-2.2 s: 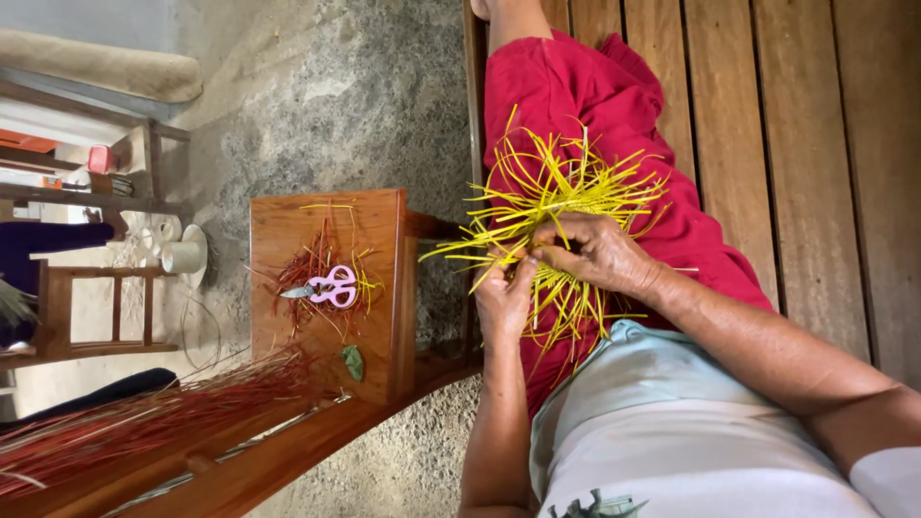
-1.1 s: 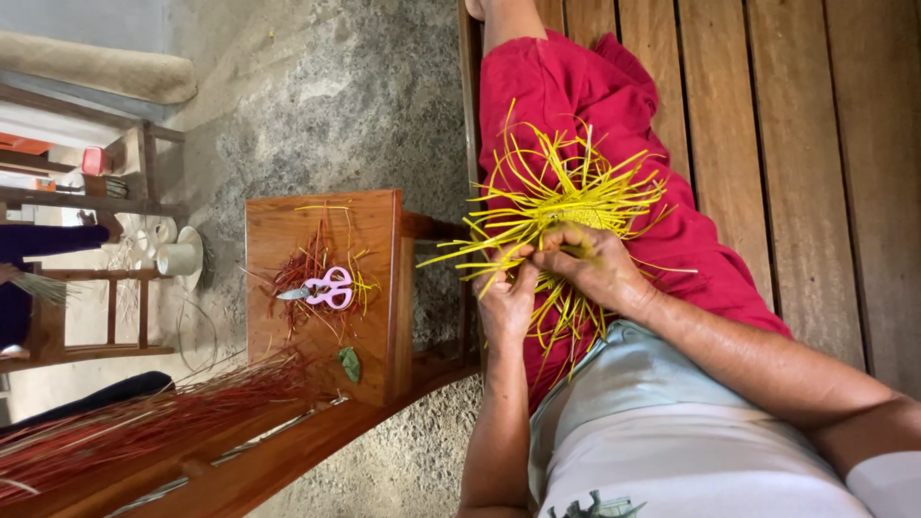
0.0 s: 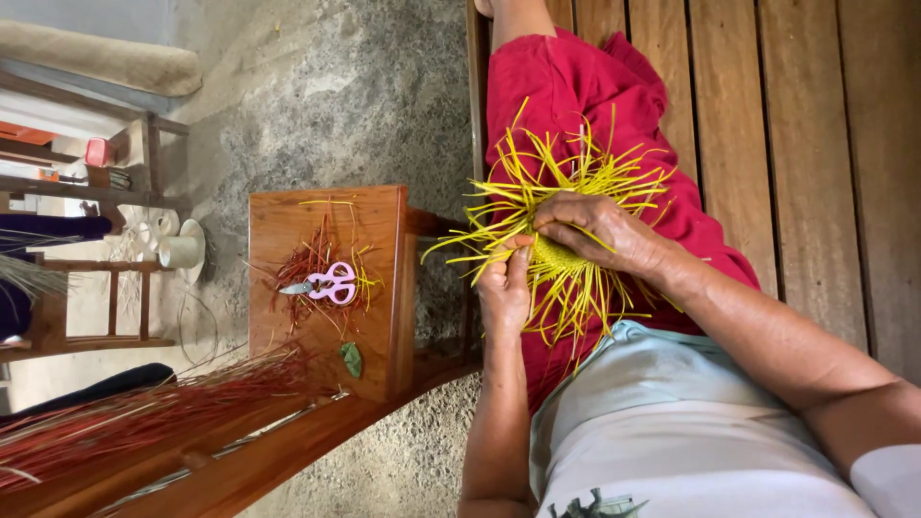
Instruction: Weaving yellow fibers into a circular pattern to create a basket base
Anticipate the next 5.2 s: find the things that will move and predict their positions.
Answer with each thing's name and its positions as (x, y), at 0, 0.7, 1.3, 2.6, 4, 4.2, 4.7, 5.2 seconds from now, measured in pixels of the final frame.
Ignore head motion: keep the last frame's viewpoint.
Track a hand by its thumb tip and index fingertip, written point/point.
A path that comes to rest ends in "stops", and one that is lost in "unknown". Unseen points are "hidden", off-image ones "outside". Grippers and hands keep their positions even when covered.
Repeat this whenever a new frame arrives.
yellow woven fiber basket base: (564, 230) (561, 231) (569, 233) (559, 208) (547, 216) (552, 214) (558, 215) (552, 219)
left hand: (520, 249)/(529, 239) (535, 252)/(528, 246) (536, 248)/(534, 241) (555, 255)/(543, 233) (517, 266)/(511, 257) (531, 253)/(520, 245) (527, 255)/(521, 255) (518, 257)/(517, 248)
right hand: (542, 229)/(530, 227) (527, 222)/(517, 219) (553, 240)/(552, 243) (551, 219)/(555, 214) (532, 225)/(538, 233) (533, 226)/(536, 234) (543, 225)/(543, 239) (520, 247)/(525, 237)

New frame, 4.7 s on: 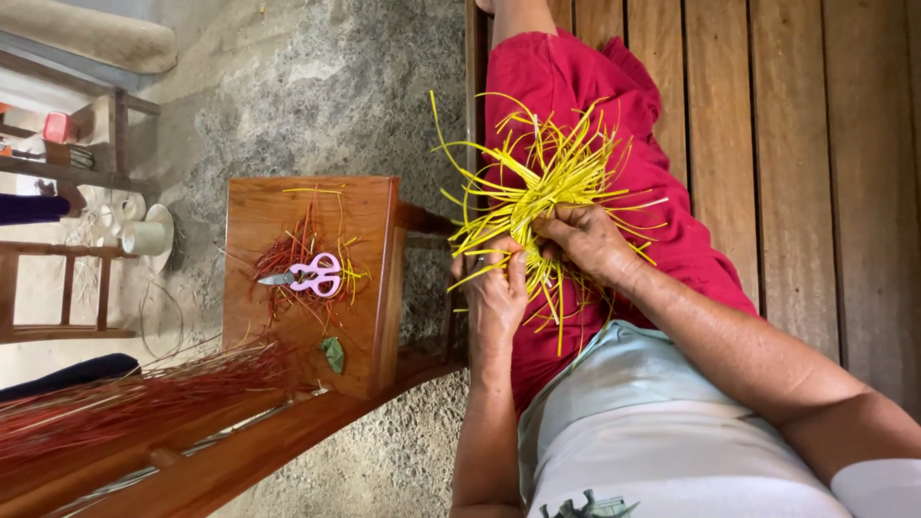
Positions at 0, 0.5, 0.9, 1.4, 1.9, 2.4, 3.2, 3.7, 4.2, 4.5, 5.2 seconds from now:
yellow woven fiber basket base: (555, 211) (550, 216) (552, 212) (551, 221) (551, 230) (549, 229) (549, 227) (550, 226) (551, 223) stops
right hand: (538, 222)/(538, 236) (517, 242)/(521, 233) (531, 230)/(540, 243) (553, 243)/(523, 229) (546, 254)/(526, 225) (530, 250)/(524, 247) (544, 247)/(530, 247) (515, 251)/(503, 253) (531, 233)/(528, 231) (534, 232)/(537, 228) (544, 232)/(536, 232)

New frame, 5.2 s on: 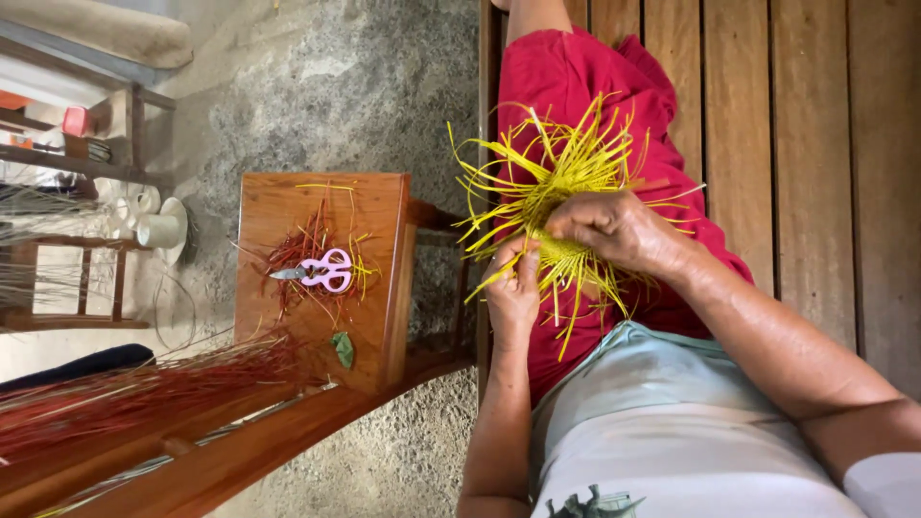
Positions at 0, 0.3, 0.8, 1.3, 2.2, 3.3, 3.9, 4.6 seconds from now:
right hand: (557, 232)/(548, 232) (537, 247)/(525, 239) (542, 222)/(530, 221) (542, 250)/(526, 242) (571, 242)/(562, 225) (579, 238)/(559, 242) (548, 229)/(538, 224) (540, 236)/(521, 242)

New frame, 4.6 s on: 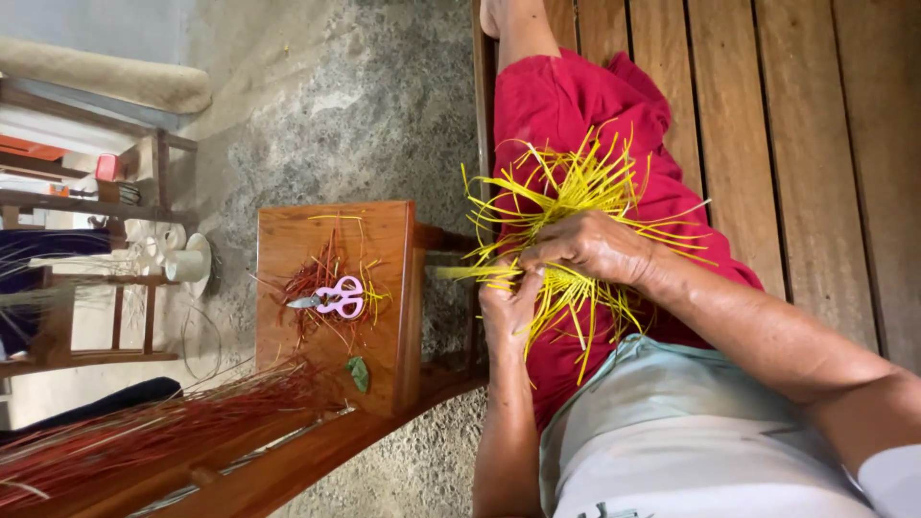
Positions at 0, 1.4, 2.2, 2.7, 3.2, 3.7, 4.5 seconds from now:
left hand: (538, 266)/(531, 260) (540, 264)/(535, 258) (547, 263)/(534, 259) (545, 264)/(535, 260) (546, 261)/(537, 260) (542, 264)/(537, 262) (550, 265)/(558, 254)
right hand: (537, 256)/(518, 262) (570, 262)/(556, 255) (572, 257)/(568, 259) (562, 267)/(562, 264) (562, 265)/(556, 248) (553, 268)/(556, 254) (583, 219)/(587, 228)

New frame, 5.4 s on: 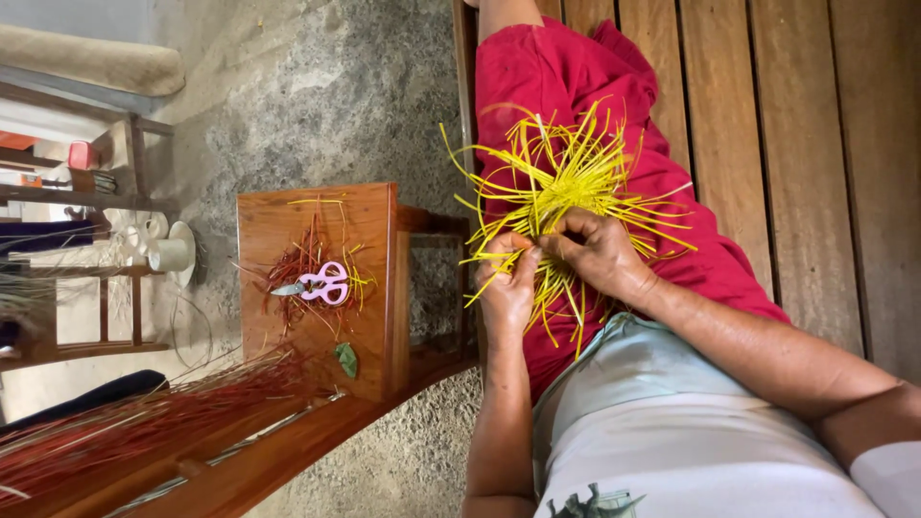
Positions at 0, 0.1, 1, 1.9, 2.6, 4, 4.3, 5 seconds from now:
left hand: (532, 251)/(526, 245) (533, 250)/(529, 245) (535, 246)/(542, 236) (528, 246)/(517, 241) (532, 246)/(524, 243) (520, 248)/(529, 237) stops
right hand: (545, 242)/(549, 245) (548, 245)/(550, 249) (556, 229)/(551, 234) (523, 227)/(513, 230) (542, 229)/(541, 227) (542, 238)/(533, 234) (542, 229)/(540, 225) (518, 232)/(518, 233)

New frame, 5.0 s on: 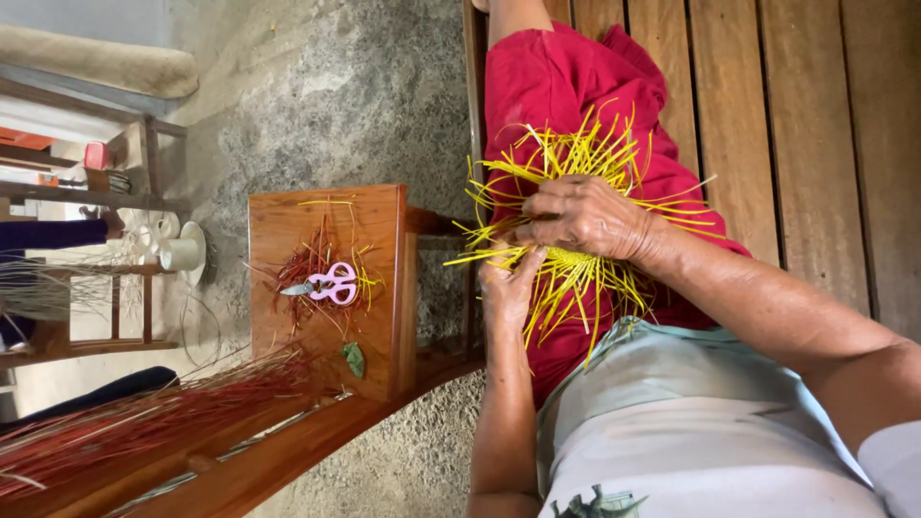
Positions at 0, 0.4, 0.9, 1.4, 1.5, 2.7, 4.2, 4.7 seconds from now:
left hand: (542, 247)/(533, 235) (536, 249)/(529, 242) (534, 242)/(533, 240) (523, 245)/(529, 244) (526, 250)/(529, 249) (539, 259)/(538, 260) (552, 266)/(546, 263) (546, 268)/(545, 262)
right hand: (527, 235)/(528, 236) (559, 227)/(548, 222) (551, 222)/(542, 223) (584, 203)/(577, 203) (630, 187)/(645, 169) (554, 260)/(551, 260) (606, 199)/(605, 213) (556, 257)/(556, 252)

